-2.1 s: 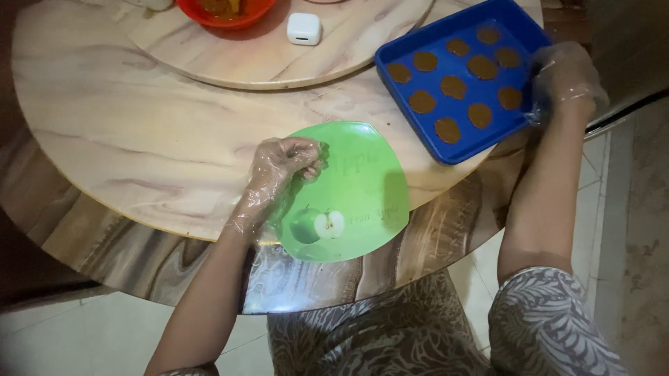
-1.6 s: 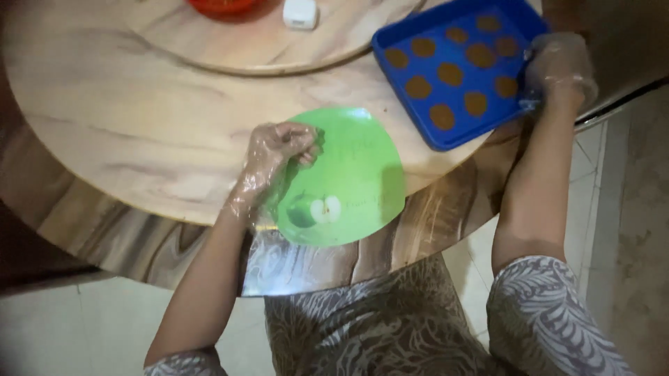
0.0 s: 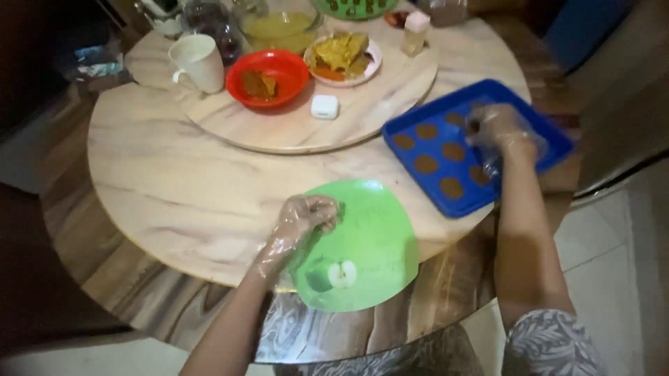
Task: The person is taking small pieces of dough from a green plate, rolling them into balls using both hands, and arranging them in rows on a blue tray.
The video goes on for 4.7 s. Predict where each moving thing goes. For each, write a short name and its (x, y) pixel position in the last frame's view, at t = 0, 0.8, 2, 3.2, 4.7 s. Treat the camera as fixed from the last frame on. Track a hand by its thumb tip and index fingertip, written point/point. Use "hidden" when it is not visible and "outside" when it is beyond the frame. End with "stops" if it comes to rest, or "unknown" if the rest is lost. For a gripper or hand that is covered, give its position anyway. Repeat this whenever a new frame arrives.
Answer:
right hand: (465, 141)/(468, 126) (501, 93)/(494, 96) (466, 142)/(474, 140) (475, 128)/(479, 119) (476, 136)/(468, 131)

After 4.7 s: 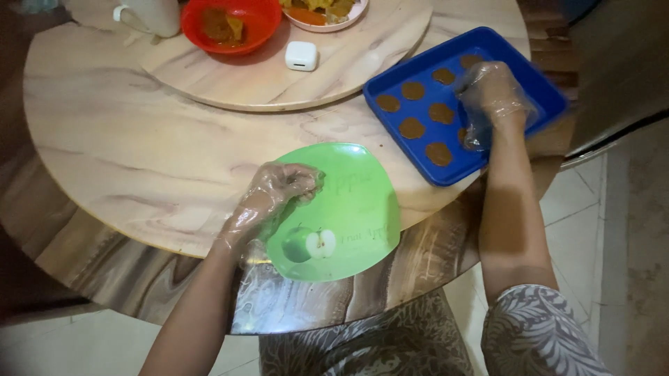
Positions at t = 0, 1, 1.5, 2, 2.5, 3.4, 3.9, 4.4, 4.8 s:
right hand: (467, 96)/(459, 89) (454, 99)/(454, 86) (464, 92)/(461, 87) (464, 99)/(460, 92) (456, 109)/(457, 94) (460, 108)/(455, 94) (460, 103)/(460, 93) (464, 83)/(465, 77) (463, 90)/(464, 88)

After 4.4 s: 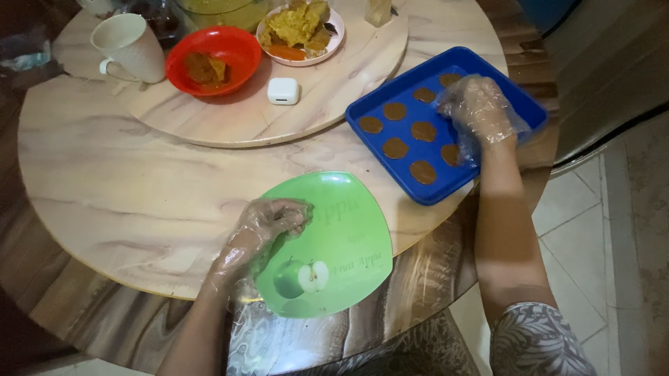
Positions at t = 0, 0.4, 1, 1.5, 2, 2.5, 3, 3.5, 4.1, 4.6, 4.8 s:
brown dough disc: (395, 147) (395, 147) (395, 147) (395, 147) (395, 147) (395, 147) (395, 147) (395, 147) (395, 147) (376, 159) hidden
brown dough disc: (423, 131) (423, 131) (423, 131) (423, 131) (423, 131) (410, 138) hidden hidden hidden hidden hidden
left hand: (303, 216)/(310, 207) (303, 214)/(310, 211) (305, 213)/(311, 210) (302, 213)/(309, 213) (303, 214)/(309, 214) (302, 216)/(307, 209) (304, 219)/(307, 217) (302, 221)/(306, 219) (303, 224)/(305, 224) (302, 220)/(308, 215) (306, 221)/(308, 219)
right hand: (444, 102)/(444, 96) (442, 109)/(444, 107) (417, 111)/(407, 81) (431, 108)/(413, 85) (411, 156)/(411, 112) (416, 159)/(403, 141) (405, 129)/(402, 123) (351, 151)/(362, 134) (357, 149)/(350, 141) (377, 173)/(362, 165) (380, 155)/(373, 164)

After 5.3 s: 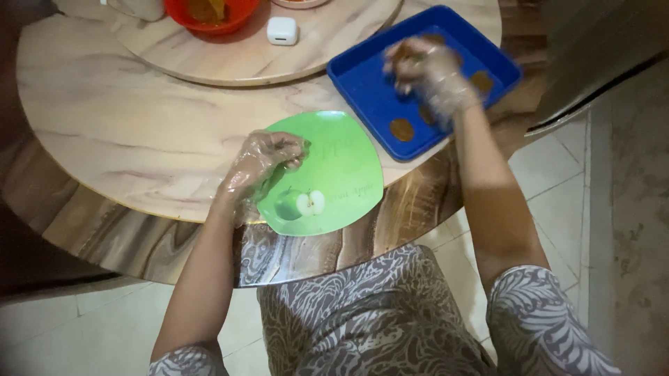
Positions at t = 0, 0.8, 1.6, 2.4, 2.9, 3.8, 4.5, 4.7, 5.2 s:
brown dough lump: (402, 61) hidden hidden hidden hidden (378, 108) (304, 161) (310, 161) (304, 172)
left hand: (304, 150)/(306, 147) (433, 50)/(417, 37) (429, 29)/(435, 32) (423, 60)/(431, 62) (396, 132)/(396, 128) (343, 104)/(346, 107) (309, 160)/(317, 153) (309, 168)/(315, 172) (307, 195)/(292, 149)
right hand: (401, 70)/(388, 56) (481, 60)/(481, 53) (458, 86)/(466, 72) (456, 93)/(442, 97) (422, 121)/(417, 114) (375, 112)/(364, 105) (336, 189)/(286, 153) (298, 178)/(290, 168) (319, 184)/(295, 151)

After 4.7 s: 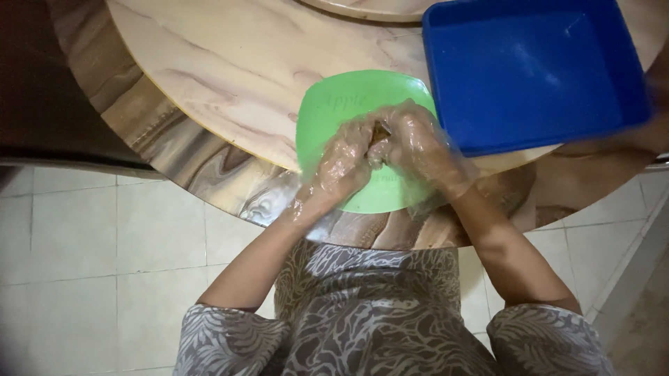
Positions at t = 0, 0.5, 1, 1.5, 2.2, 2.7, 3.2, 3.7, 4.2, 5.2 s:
brown dough lump: (379, 134) (369, 143) (372, 146) (369, 143) (338, 131) (374, 133) (368, 130) (359, 128) stops
left hand: (375, 140)/(380, 147) (361, 167)/(363, 113) (375, 146)/(367, 137) (358, 147)/(356, 122) (347, 144)/(345, 138) (374, 130)/(374, 136) (363, 145)/(359, 146) (360, 145)/(352, 117) (360, 140)/(347, 123) (356, 147)/(355, 116)
right hand: (361, 150)/(355, 135) (381, 164)/(368, 119) (374, 154)/(362, 132) (371, 163)/(361, 120) (338, 135)/(354, 136) (371, 131)/(376, 137) (367, 131)/(356, 124) (370, 133)/(356, 120) (363, 142)/(361, 112) (384, 130)/(378, 111)

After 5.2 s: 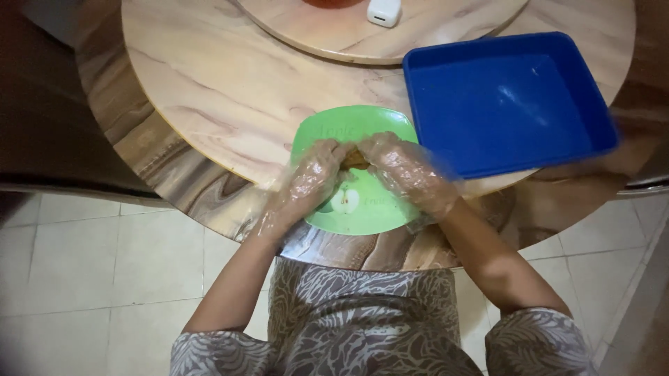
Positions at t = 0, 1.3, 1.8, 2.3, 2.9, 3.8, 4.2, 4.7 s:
brown dough lump: (354, 158) (348, 178) (347, 159) (346, 159) (349, 164) (348, 166) (346, 173) (354, 163)
left hand: (349, 178)/(347, 151) (373, 204)/(363, 177) (337, 170)/(334, 159) (327, 161)/(334, 149) (350, 173)/(345, 154) (352, 169)/(341, 149) (346, 174)/(348, 159) (343, 171)/(341, 160)
right hand: (375, 163)/(370, 146) (346, 197)/(331, 153) (348, 173)/(339, 146) (355, 158)/(351, 159) (362, 166)/(360, 165) (361, 162)/(358, 151) (350, 169)/(351, 169) (369, 168)/(366, 155)

